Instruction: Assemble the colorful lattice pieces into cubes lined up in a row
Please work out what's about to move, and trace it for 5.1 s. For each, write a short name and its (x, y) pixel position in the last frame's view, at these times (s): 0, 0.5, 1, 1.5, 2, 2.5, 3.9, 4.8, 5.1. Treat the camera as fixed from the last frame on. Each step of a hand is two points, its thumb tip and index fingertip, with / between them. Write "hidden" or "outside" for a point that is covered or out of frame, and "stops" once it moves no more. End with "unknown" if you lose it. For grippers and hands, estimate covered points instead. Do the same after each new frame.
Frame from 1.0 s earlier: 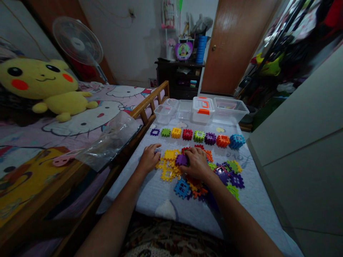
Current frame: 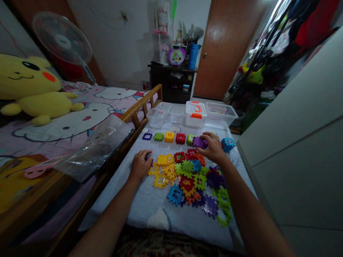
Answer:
left hand: (150, 157)/(152, 153) (151, 157)/(152, 154) (151, 158)/(152, 154) (151, 158)/(152, 154) (151, 158)/(152, 154) (151, 158)/(152, 155) (155, 159)/(156, 154) (189, 172)/(190, 166) (187, 173)/(192, 163)
right hand: (197, 149)/(197, 139) (205, 143)/(204, 136) (204, 144)/(204, 136) (204, 144)/(203, 136) (203, 146)/(203, 136) (204, 144)/(204, 133) (208, 172)/(208, 164) (227, 162)/(225, 160) (227, 162)/(225, 160)

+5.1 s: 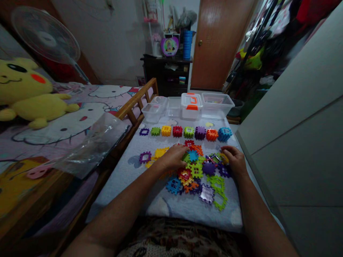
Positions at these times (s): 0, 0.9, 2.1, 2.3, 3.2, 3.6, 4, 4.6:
purple frame tile: (145, 157) (145, 157) (145, 157) (145, 157) (147, 150) (180, 154) (183, 155) (185, 152)
green lattice tile: (186, 157) (156, 130) stops
left hand: (184, 164)/(189, 154) (153, 135)/(156, 126) (154, 135)/(158, 124) (149, 137)/(153, 130) (148, 158)/(151, 148) (179, 161)/(181, 151) (165, 147)/(164, 143) (153, 148)/(154, 146)
right hand: (223, 150)/(222, 149) (222, 151)/(221, 150) (222, 151)/(222, 150) (222, 151)/(222, 150) (222, 151)/(222, 150) (223, 150)/(222, 150) (222, 151)/(221, 150) (186, 160)/(182, 146)

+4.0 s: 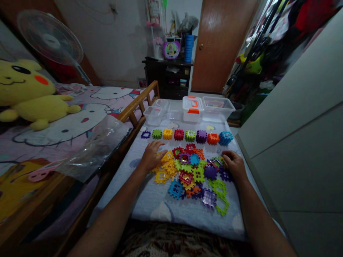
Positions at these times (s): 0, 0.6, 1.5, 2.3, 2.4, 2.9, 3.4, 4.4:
purple frame tile: (184, 158) (187, 155) (205, 133) (203, 133) stops
solid yellow tile: (162, 156) (162, 156) (162, 156) (162, 156) (162, 156) (162, 156) (162, 156) (155, 150)
left hand: (166, 151)/(166, 146) (155, 150)/(156, 148) (154, 151)/(155, 149) (154, 151)/(155, 149) (154, 151)/(155, 149) (154, 151)/(155, 149) (154, 151)/(155, 149) (152, 146)/(153, 152)
right hand: (223, 155)/(223, 154) (188, 164)/(184, 150) (207, 137)/(205, 130) (204, 137)/(202, 130) (204, 137)/(202, 129) (226, 153)/(223, 151) (224, 158)/(221, 156) (223, 159)/(221, 157)

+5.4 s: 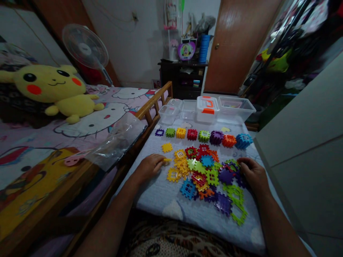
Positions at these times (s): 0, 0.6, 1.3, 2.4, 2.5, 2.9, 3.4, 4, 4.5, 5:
solid yellow tile: (167, 148) (167, 148) (168, 147) (173, 140) (177, 135) (182, 130) (182, 130) hidden hidden hidden
yellow lattice tile: (165, 161) (163, 158) (168, 145) (174, 138) (178, 132) (182, 128) stops
red arch-window tile: (191, 152) (191, 152) (191, 152) (191, 152) (191, 152) (191, 152) (191, 152) (191, 152) (191, 152) (178, 146)
left hand: (164, 162)/(167, 161) (165, 165)/(164, 156) (170, 150)/(166, 144) (174, 144)/(174, 137) (177, 140)/(177, 132) (179, 134)/(182, 127) (179, 134)/(182, 128) (180, 139)/(185, 131) (192, 158)/(193, 147) (178, 151)/(179, 142)

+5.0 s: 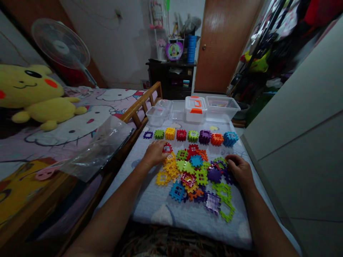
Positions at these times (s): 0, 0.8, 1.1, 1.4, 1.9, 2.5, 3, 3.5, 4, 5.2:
green lattice tile: (182, 155) (182, 155) (182, 155) (185, 155) (184, 155) (173, 157) hidden hidden hidden (170, 165)
red lattice tile: (191, 152) (191, 152) (191, 152) (191, 152) (191, 152) (191, 152) (186, 155) (186, 154) (182, 149) (168, 147)
left hand: (167, 153)/(168, 144) (167, 166)/(166, 167) (177, 157)/(181, 155) (182, 161)/(188, 152) (183, 160)/(187, 150) (170, 159)/(175, 158) (183, 158)/(188, 156) (182, 152)/(189, 150) (181, 151)/(187, 144) (168, 152)/(172, 145)

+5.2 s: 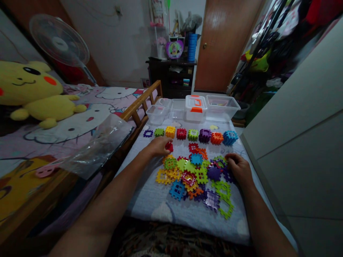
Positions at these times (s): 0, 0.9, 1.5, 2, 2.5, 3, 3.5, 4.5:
red arch-window tile: (169, 148) (169, 148) (170, 148) (183, 130) (184, 132) (183, 132) hidden hidden
red lattice tile: (169, 146) (169, 146) (170, 146) (183, 128) stops
red lattice tile: (193, 148) (193, 148) (193, 148) (193, 148) (193, 148) (193, 148) (194, 147) (180, 147)
left hand: (169, 151)/(172, 143) (168, 152)/(172, 143) (168, 153)/(172, 143) (179, 134)/(184, 128) (180, 135)/(185, 128) (180, 135)/(185, 128) (187, 148)/(192, 149) (195, 166)/(195, 154)

